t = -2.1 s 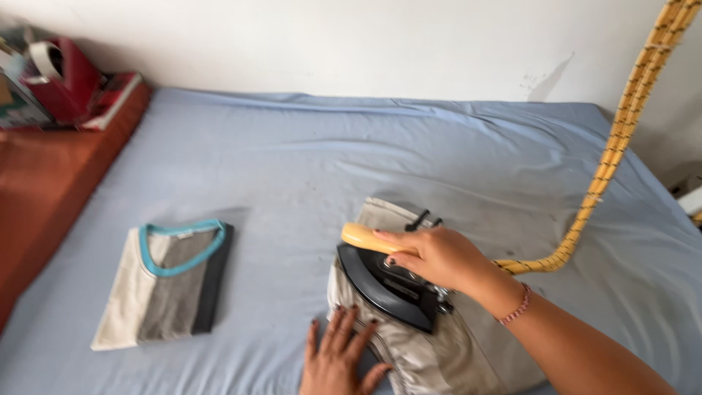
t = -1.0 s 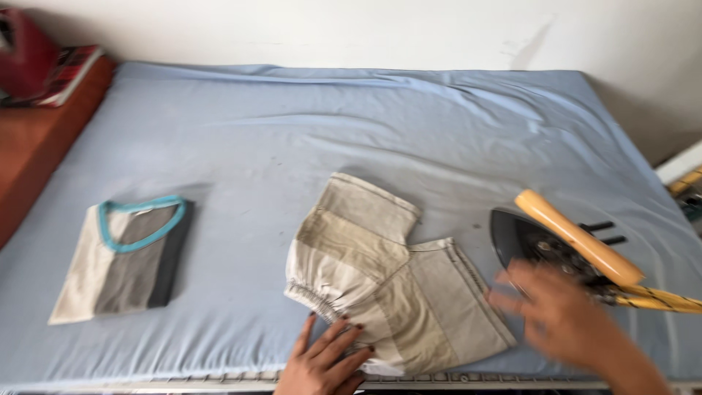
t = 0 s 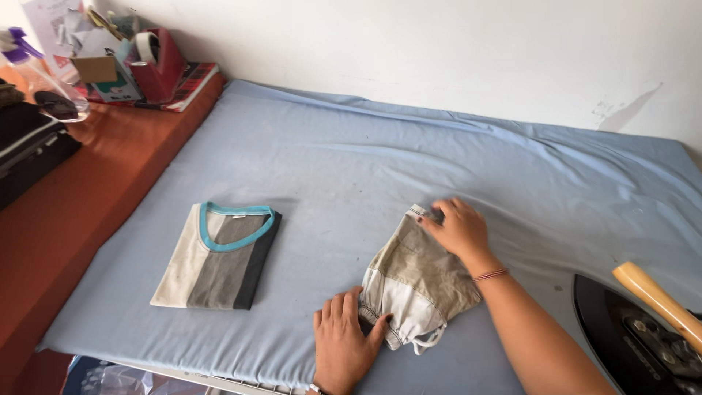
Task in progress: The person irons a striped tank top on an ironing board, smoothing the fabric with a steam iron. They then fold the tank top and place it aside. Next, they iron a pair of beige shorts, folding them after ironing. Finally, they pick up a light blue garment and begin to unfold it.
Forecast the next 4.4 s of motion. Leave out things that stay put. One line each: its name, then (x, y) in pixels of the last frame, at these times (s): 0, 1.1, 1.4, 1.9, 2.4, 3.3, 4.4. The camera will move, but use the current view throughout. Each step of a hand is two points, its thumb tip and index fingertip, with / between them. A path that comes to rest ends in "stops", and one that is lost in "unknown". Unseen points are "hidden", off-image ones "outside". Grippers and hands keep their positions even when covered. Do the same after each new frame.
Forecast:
black steam iron with wooden handle: (647, 335) (647, 335) (647, 335) (644, 337) (638, 333) (500, 306) (532, 279)
beige drawstring shorts: (419, 280) (474, 293) (474, 283) stops
left hand: (381, 318)/(358, 290) (462, 317)/(442, 260) (460, 314)/(439, 259) (443, 291)/(437, 256) (436, 288)/(432, 252) (424, 279)/(428, 248) (428, 284)/(430, 249)
right hand: (421, 222)/(434, 210) (465, 282)/(479, 246) (521, 338)/(517, 300) (668, 344)/(667, 292) outside/(700, 300) (519, 309)/(507, 265) (556, 278)/(554, 241)

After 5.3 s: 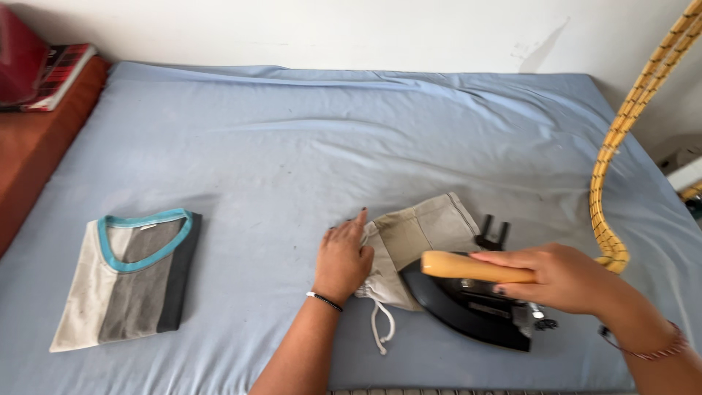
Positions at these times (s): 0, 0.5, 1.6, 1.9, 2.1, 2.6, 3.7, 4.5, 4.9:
black steam iron with wooden handle: (472, 296) (581, 287) (590, 284) (590, 284) (590, 284) (588, 286) (445, 281) (441, 303) (521, 309)
beige drawstring shorts: (411, 241) (432, 263) (433, 287) (431, 280) (438, 280) (418, 275) stops
left hand: (364, 244)/(362, 207) (364, 252)/(361, 227) (388, 258)/(384, 243) (388, 264)/(387, 249) (384, 270)/(398, 251) (391, 276)/(399, 252) (383, 273)/(381, 233) (365, 270)/(364, 227) (370, 259)/(366, 228)
right hand: (495, 293)/(471, 251) (580, 289)/(585, 250) (459, 268)/(448, 236) (407, 316)/(405, 263) (415, 317)/(407, 265) (603, 280)/(601, 243) (461, 279)/(439, 234) (460, 306)/(426, 272) (542, 309)/(532, 270)

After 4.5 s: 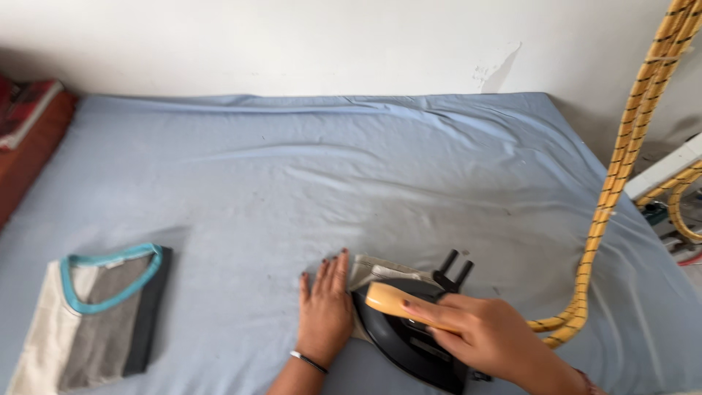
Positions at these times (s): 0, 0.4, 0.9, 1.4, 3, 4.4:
black steam iron with wooden handle: (415, 329) (497, 329) hidden hidden (551, 265) (551, 265)
beige drawstring shorts: (378, 280) (378, 280) (423, 315) (240, 340) hidden hidden
light blue garment: hidden hidden hidden hidden outside (661, 362)
left hand: (343, 292)/(342, 249) (348, 281)/(343, 251) (400, 302)/(386, 276) (219, 307)/(195, 288) unknown
right hand: (435, 330)/(400, 297) (517, 328)/(506, 288) (465, 292)/(460, 249) (293, 309)/(287, 245) (462, 377)/(448, 331) (681, 375)/(679, 373)

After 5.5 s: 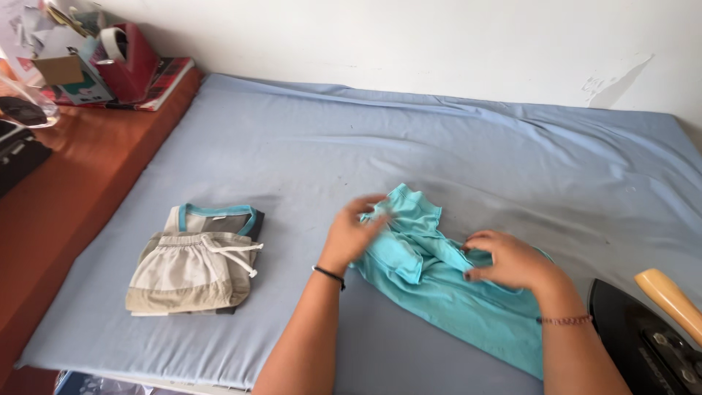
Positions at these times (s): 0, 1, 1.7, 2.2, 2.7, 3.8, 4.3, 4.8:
light blue garment: (444, 280) (410, 242) (397, 228) (396, 240) (403, 242) (477, 259) (476, 249) (471, 254)
left hand: (384, 219)/(382, 205) (478, 251)/(465, 232) (464, 250)/(465, 234) (457, 241)/(463, 232) (466, 257)/(465, 238) (455, 243)/(453, 231) (444, 224)/(425, 198) (448, 247)/(449, 245)
right hand: (465, 265)/(467, 245) (494, 226)/(477, 224) (473, 247)/(470, 238) (494, 243)/(487, 240) (490, 257)/(485, 243) (533, 231)/(519, 216) (490, 235)/(504, 229) (489, 236)/(488, 241)

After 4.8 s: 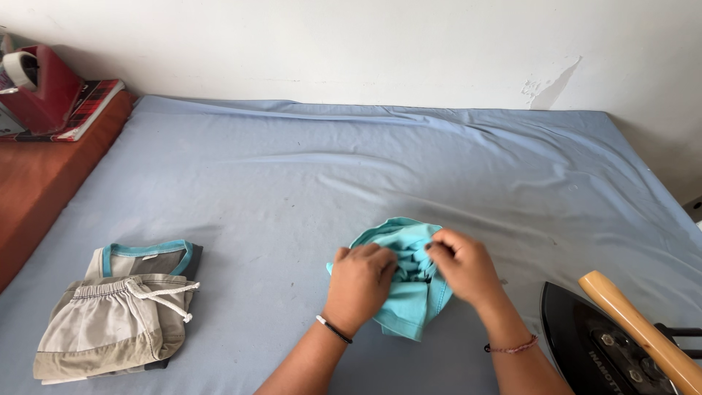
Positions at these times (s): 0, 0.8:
left hand: (392, 265)/(392, 263) (405, 270)/(408, 257)

